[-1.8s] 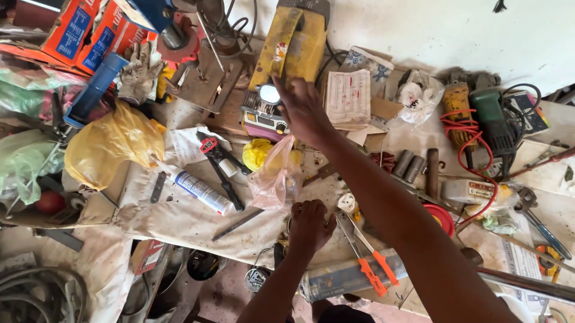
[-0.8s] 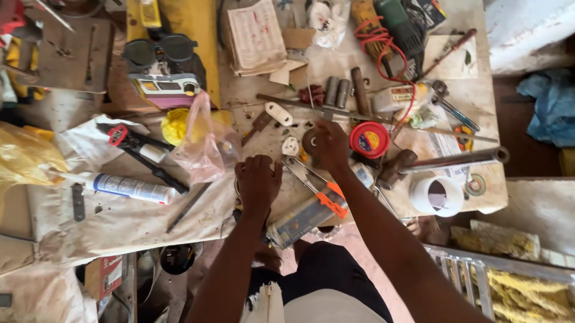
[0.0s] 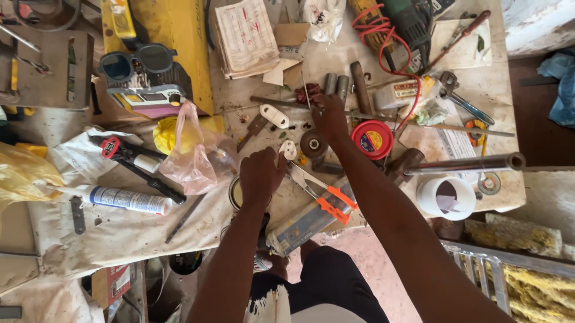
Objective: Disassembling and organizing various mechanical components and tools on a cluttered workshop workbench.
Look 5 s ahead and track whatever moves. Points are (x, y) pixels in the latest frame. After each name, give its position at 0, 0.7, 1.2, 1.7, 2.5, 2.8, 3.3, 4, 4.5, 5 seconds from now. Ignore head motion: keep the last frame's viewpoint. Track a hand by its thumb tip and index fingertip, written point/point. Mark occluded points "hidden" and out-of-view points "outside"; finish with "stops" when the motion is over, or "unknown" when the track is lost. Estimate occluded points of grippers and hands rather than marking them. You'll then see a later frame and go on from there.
thin welding rod: (307, 95) (327, 93) hidden hidden (245, 79) (288, 193) (252, 254) (232, 299) (234, 292) hidden
left hand: (284, 154)/(273, 160) (281, 149)/(270, 157) (281, 147)/(270, 155) (281, 157)/(270, 166) (273, 157)/(264, 162) (268, 175)/(267, 168) (258, 299)/(256, 287) outside (210, 318)/(213, 312) (264, 268)/(262, 267)
right hand: (315, 108)/(318, 98) (327, 112)/(327, 116) (295, 123)/(295, 122) (283, 109)/(280, 99) (246, 88)/(242, 89) (294, 195)/(289, 193) (255, 322)/(250, 317) (286, 289)/(284, 284) (287, 290)/(284, 286) (293, 285)/(291, 280)

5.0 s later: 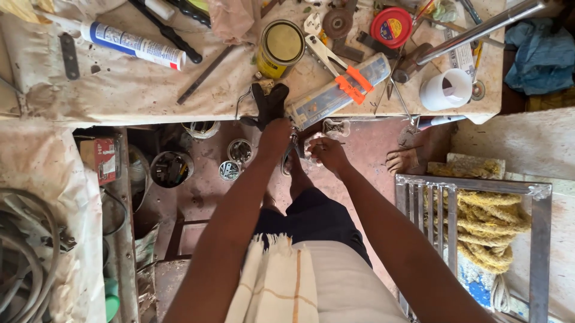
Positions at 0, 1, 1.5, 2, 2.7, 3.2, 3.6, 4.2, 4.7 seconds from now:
black cloth rag: (268, 104) (268, 104) (274, 98) (281, 111) (421, 147) (480, 137) (514, 84) (533, 77) (533, 77)
left hand: (289, 129)/(287, 129) (293, 128)/(289, 125) (288, 118)/(278, 119) (292, 109)/(284, 108) (389, 134)/(389, 130) (435, 139)/(432, 136) (490, 111)/(487, 107) (501, 95)/(499, 90) (500, 71)/(497, 67)
right hand: (314, 148)/(311, 145) (322, 144)/(318, 142) (323, 144)/(319, 144) (332, 143)/(329, 138) (436, 149)/(436, 145) (500, 136)/(500, 136) (529, 89)/(549, 77) (501, 93)/(508, 79) (532, 45)/(536, 37)

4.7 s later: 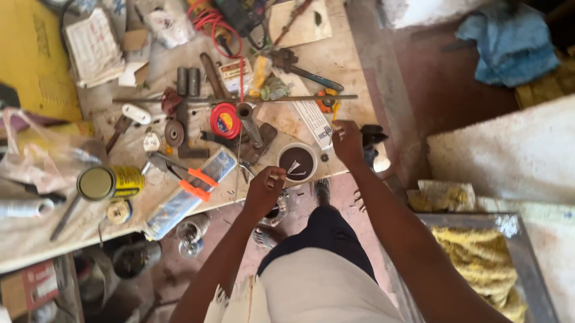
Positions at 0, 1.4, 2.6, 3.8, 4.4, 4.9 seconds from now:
long rusty metal rod: (235, 99) (280, 61) (283, 56) (371, 26) (491, 67) (502, 84)
round red plastic lid: (226, 121) (236, 104) (255, 93) stops
left hand: (283, 175)/(283, 170) (242, 146)/(238, 143) (212, 52)/(209, 52) (420, 57)/(403, 26) (453, 79)/(450, 64) (440, 95)/(434, 88)
right hand: (336, 128)/(335, 120) (334, 58)/(342, 50) (356, 68)/(366, 63) (440, 200)/(437, 199) (478, 170)/(465, 167) (481, 146)/(474, 145)

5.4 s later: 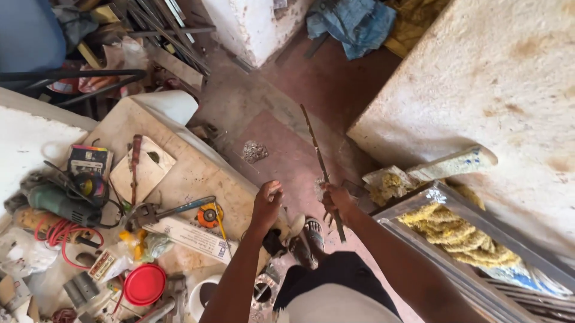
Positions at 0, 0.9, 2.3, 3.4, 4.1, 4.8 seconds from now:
long rusty metal rod: (323, 170) (313, 140) (123, 115) (78, 5) hidden hidden
long red screwdriver: (135, 170) (135, 170) (135, 170) (135, 170) (135, 170) (132, 232)
left hand: (281, 192)/(278, 183) (273, 150)/(272, 145) (183, 144)/(181, 145) (181, 94)/(181, 96) (219, 167)/(217, 169) (209, 198)/(210, 200)
right hand: (326, 187)/(323, 189) (307, 119)/(305, 122) (126, 87)/(131, 94) (211, 60)/(214, 60) (202, 141)/(195, 149) (146, 204)/(134, 210)

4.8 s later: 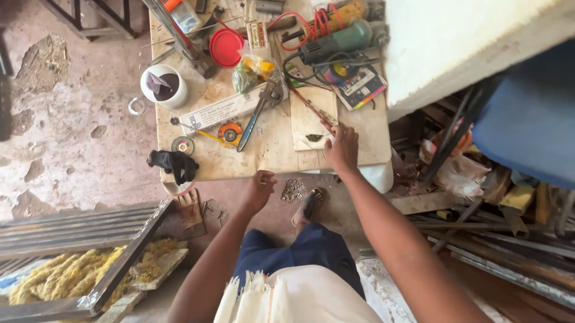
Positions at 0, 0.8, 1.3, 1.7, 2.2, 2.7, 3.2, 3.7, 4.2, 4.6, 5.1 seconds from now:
long red screwdriver: (316, 111) (326, 92) (317, 59) (319, 57) (315, 68) (289, 78) (278, 83) (280, 77) (310, 56) (316, 90) (301, 92)
small silver spanner: hidden (346, 75) (346, 75) (346, 75) (346, 75) (326, 82) (307, 111) (281, 98) (303, 85) (306, 114) (294, 120)
worn beige notebook: (314, 118) (314, 118) (343, 68) (340, 75) (337, 87) (320, 94) (320, 94) (327, 95) (339, 90) (356, 78) (337, 55)
notebook with colourful cover: (358, 84) (358, 84) (358, 84) (358, 84) (358, 84) (358, 84) (358, 84) (358, 84) (358, 84) (358, 84) (355, 56)
left hand: (272, 179)/(273, 175) (329, 129)/(330, 128) (320, 100)/(312, 105) (319, 105)/(308, 101) (321, 114)/(310, 111) (299, 114)/(293, 123) (286, 115)/(286, 125) (283, 108)/(282, 121) (309, 92)/(300, 92) (312, 125)/(306, 128) (304, 131)/(299, 132)
right hand: (327, 141)/(334, 129) (325, 154)/(321, 154) (355, 114)/(369, 102) (350, 116)/(361, 104) (362, 122)/(365, 113) (337, 104)/(333, 94) (305, 116)/(308, 114) (334, 134)/(347, 132) (339, 137)/(355, 136) (365, 138)/(374, 126) (342, 94)/(343, 98)

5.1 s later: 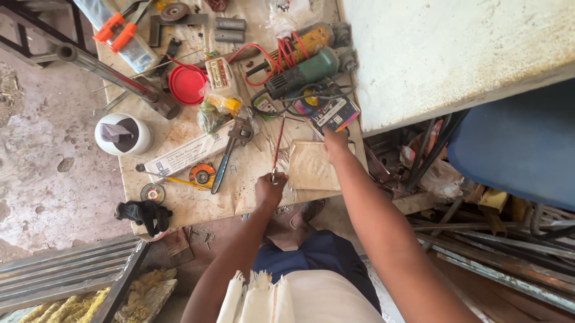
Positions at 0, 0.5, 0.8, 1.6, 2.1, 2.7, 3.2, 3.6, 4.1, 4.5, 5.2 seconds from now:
long red screwdriver: (277, 157) (267, 163) (267, 163) (282, 154) (278, 153) (217, 186) (188, 199) (186, 195) (206, 173) (225, 179) (218, 222)
small silver spanner: (274, 177) (262, 180) (263, 181) (277, 181) (275, 182) (214, 211) (178, 225) (174, 224) hidden hidden hidden
worn beige notebook: (313, 166) (313, 166) (313, 166) (313, 166) (314, 160) (244, 202) stops
notebook with colourful cover: (331, 111) (324, 109) (334, 142) (325, 176) (317, 178) (271, 224) stops
green angle grinder with black cord: (305, 73) (305, 73) (305, 73) (305, 73) (305, 73) (258, 107) (249, 108) (265, 102) (259, 134) stops
blue-handled pipe wrench: (229, 154) (229, 154) (229, 154) (229, 154) (229, 154) (229, 154) (229, 154) (229, 154) (207, 185) (207, 192) (207, 241)
left hand: (286, 177)/(282, 176) (279, 180)/(277, 179) (277, 178)/(280, 176) (286, 172)/(280, 172) (291, 178)/(280, 186) (235, 194)/(238, 198) (209, 207)/(215, 211) (204, 205)/(211, 208) (217, 195)/(205, 189) (224, 199)/(216, 198) (215, 247)/(207, 240)
right hand: (323, 126)/(324, 128) (330, 116)/(324, 120) (359, 141)/(354, 146) (353, 177)/(362, 175) (343, 163)/(352, 156) (274, 146)/(279, 122) (293, 94)/(293, 84) (304, 111)/(307, 90) (299, 202)/(300, 190) (276, 235)/(274, 226) (229, 231)/(231, 226)

